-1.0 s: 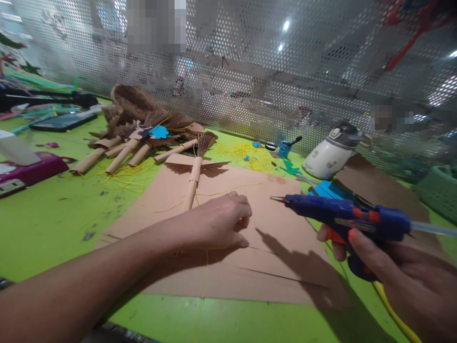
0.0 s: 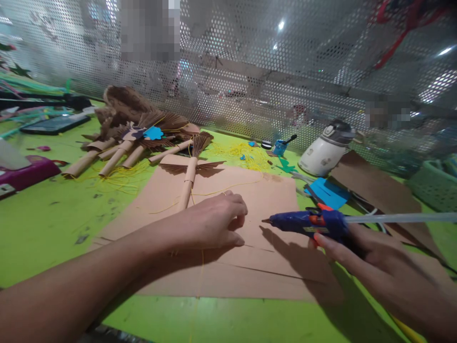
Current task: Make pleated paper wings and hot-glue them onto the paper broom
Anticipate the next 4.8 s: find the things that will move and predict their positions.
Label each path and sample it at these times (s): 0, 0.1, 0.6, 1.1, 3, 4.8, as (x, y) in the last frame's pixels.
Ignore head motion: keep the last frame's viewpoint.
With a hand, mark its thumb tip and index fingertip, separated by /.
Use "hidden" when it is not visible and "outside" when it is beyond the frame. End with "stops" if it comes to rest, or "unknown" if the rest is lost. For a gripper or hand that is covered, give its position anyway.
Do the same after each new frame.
blue hot glue gun: (316, 224) (315, 224) (310, 223) (306, 224) stops
right hand: (319, 238)/(321, 245) (318, 240)/(318, 244) (314, 242)/(312, 239) (308, 242)/(311, 248) (309, 241)/(312, 242) (309, 241)/(308, 233)

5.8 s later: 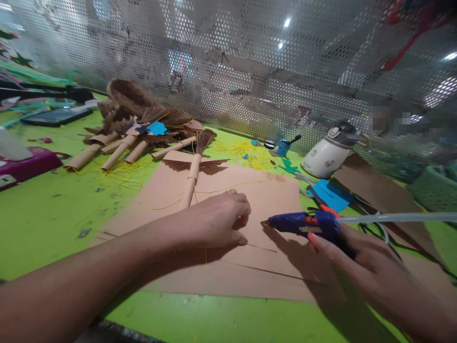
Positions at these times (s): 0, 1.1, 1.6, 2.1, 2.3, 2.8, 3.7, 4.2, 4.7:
blue hot glue gun: (310, 224) (313, 224) (332, 219) (343, 215) (322, 221) (311, 220) stops
right hand: (314, 240)/(314, 241) (318, 240)/(315, 241) (336, 239)/(328, 237) (341, 232)/(335, 240) (326, 236)/(327, 250) (316, 235)/(311, 237) (311, 234)/(299, 227) (312, 233)/(302, 228) (310, 235)/(301, 229)

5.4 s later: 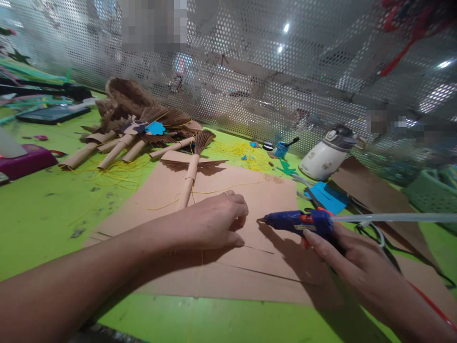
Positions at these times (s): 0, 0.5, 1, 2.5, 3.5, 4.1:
right hand: (308, 238)/(300, 232) (308, 239)/(301, 233) (308, 242)/(303, 244) (308, 241)/(299, 236) stops

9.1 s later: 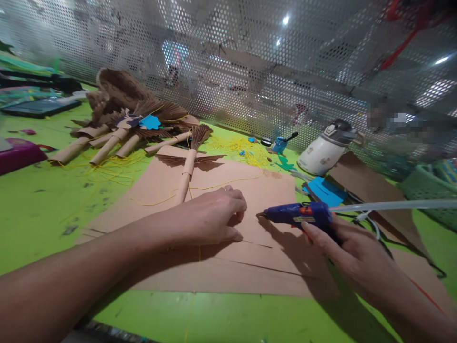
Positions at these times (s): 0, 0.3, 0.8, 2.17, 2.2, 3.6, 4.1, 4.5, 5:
blue hot glue gun: (303, 214) (304, 215) (307, 214) (311, 221) (310, 221) (301, 220) (302, 221) (306, 221) (301, 218)
right hand: (305, 227)/(296, 224) (307, 226)/(298, 224) (309, 230)/(300, 225) (314, 236)/(311, 236) (314, 237)/(311, 237) (305, 235)/(297, 233) (306, 236)/(304, 241) (307, 235)/(306, 238) (304, 233)/(299, 233)

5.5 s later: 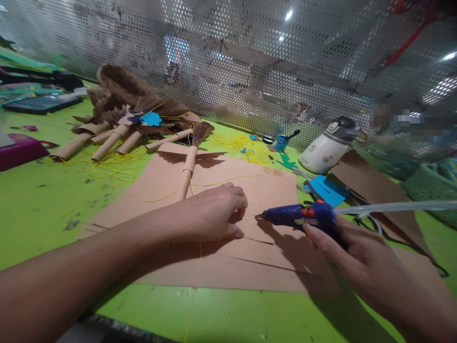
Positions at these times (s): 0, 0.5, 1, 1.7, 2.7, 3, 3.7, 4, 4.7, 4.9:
blue hot glue gun: (306, 216) (304, 217) (321, 215) (323, 212) (300, 213) (297, 214) (292, 213) stops
right hand: (307, 232)/(299, 227) (308, 231)/(304, 233) (324, 235)/(325, 239) (324, 230)/(322, 234) (301, 226)/(291, 222) (299, 225)/(290, 225) (293, 225)/(284, 220) stops

